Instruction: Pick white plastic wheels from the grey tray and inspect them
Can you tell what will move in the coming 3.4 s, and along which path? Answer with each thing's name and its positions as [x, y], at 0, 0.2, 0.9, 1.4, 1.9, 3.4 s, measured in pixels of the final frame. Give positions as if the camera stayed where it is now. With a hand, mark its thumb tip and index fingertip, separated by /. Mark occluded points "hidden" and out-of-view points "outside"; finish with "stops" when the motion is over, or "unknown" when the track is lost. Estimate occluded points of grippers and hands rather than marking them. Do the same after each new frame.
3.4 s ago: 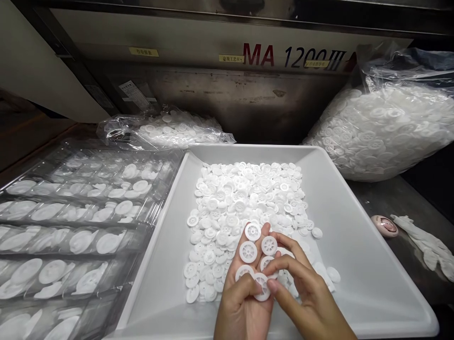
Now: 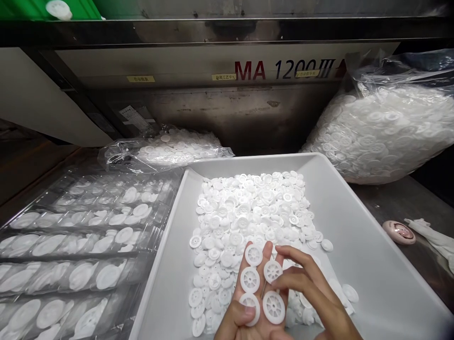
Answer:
first handful of white plastic wheels: [260, 283] [261, 283] [268, 287] [267, 286] [267, 288] [266, 290]
left hand: [250, 303]/[250, 251] [250, 302]/[252, 251] [256, 304]/[258, 251] [252, 289]/[260, 257] [254, 290]/[261, 252] [249, 286]/[256, 251]
right hand: [276, 315]/[276, 289] [288, 290]/[283, 264] [291, 283]/[284, 264] [289, 289]/[285, 261] [270, 313]/[260, 311] [286, 317]/[284, 308]

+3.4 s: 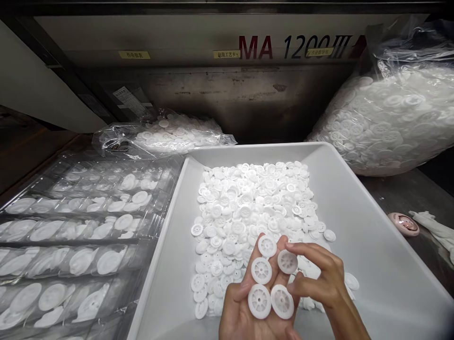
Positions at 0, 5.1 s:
right hand: [290, 305]/[289, 296] [280, 311]/[259, 301]

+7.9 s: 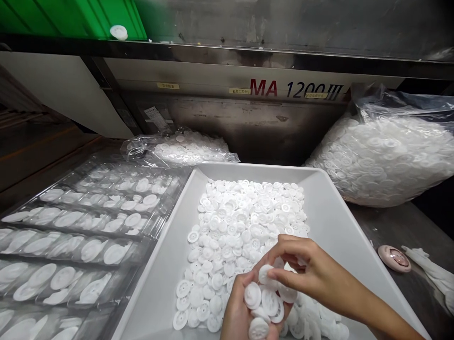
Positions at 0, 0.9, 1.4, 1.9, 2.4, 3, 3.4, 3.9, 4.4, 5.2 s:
second handful of white plastic wheels: [265, 300] [260, 286] [261, 285] [260, 290] [259, 290] [257, 293] [256, 291] [259, 288] stops
left hand: [261, 266]/[265, 257] [244, 265]/[256, 251] [248, 269]/[258, 250] [251, 266]/[258, 256] [250, 272]/[258, 259] [249, 274]/[254, 255] [248, 272]/[254, 252] [246, 267]/[255, 251] [247, 267]/[256, 258] [247, 276]/[252, 245]
right hand: [267, 273]/[267, 274] [280, 256]/[285, 270] [280, 244]/[281, 259] [283, 282]/[257, 275] [275, 285]/[263, 271] [277, 284]/[267, 288] [279, 289]/[274, 295] [283, 275]/[275, 261] [285, 275]/[272, 259] [278, 297]/[264, 273]

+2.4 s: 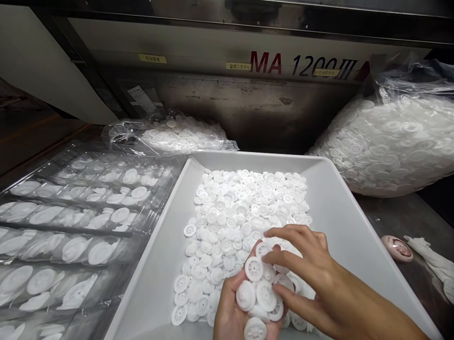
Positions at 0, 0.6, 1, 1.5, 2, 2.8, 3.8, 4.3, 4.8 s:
second handful of white plastic wheels: [261, 290] [259, 292] [258, 291] [262, 287] [262, 288] [263, 291] [248, 283] stops
white plastic wheel: hidden hidden hidden [284, 286] [284, 284] [286, 285] [267, 275] [271, 271] [268, 269]
left hand: [252, 271]/[260, 256] [250, 272]/[255, 251] [249, 270]/[255, 249] [248, 265]/[256, 247] [248, 265]/[258, 256] [248, 274]/[253, 241] [232, 275]/[237, 243] [232, 274]/[233, 250] [234, 272]/[232, 248]
right hand: [281, 287]/[266, 271] [282, 284]/[271, 290] [285, 291]/[280, 298] [289, 275]/[280, 260] [290, 275]/[277, 258] [283, 298]/[268, 273] [272, 280]/[275, 271] [273, 265]/[277, 267] [270, 252]/[273, 263]

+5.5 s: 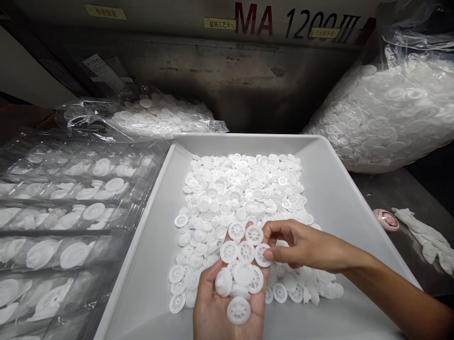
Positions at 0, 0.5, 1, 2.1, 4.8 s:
second handful of white plastic wheels: [242, 267] [240, 268] [239, 270] [240, 269] [252, 275]
white plastic wheel: [263, 255] [292, 236] hidden hidden hidden
left hand: [228, 258]/[224, 236] [224, 260]/[225, 237] [227, 263]/[222, 236] [227, 266]/[226, 240] [236, 255]/[249, 229]
right hand: [267, 262]/[269, 255] [278, 256]/[276, 245] [266, 292]/[253, 274] [271, 278]/[262, 251] outside/[238, 287]

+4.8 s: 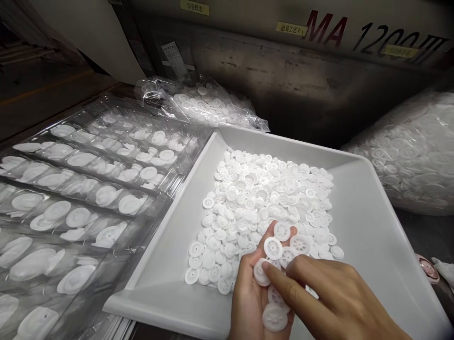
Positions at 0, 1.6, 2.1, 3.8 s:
left hand: [265, 245]/[278, 225] [255, 241]/[272, 221] [259, 240]/[274, 219] [256, 238]/[271, 224]
right hand: outside/[270, 273] [296, 294]/[287, 287] [286, 284]/[279, 271] [300, 276]/[286, 264]

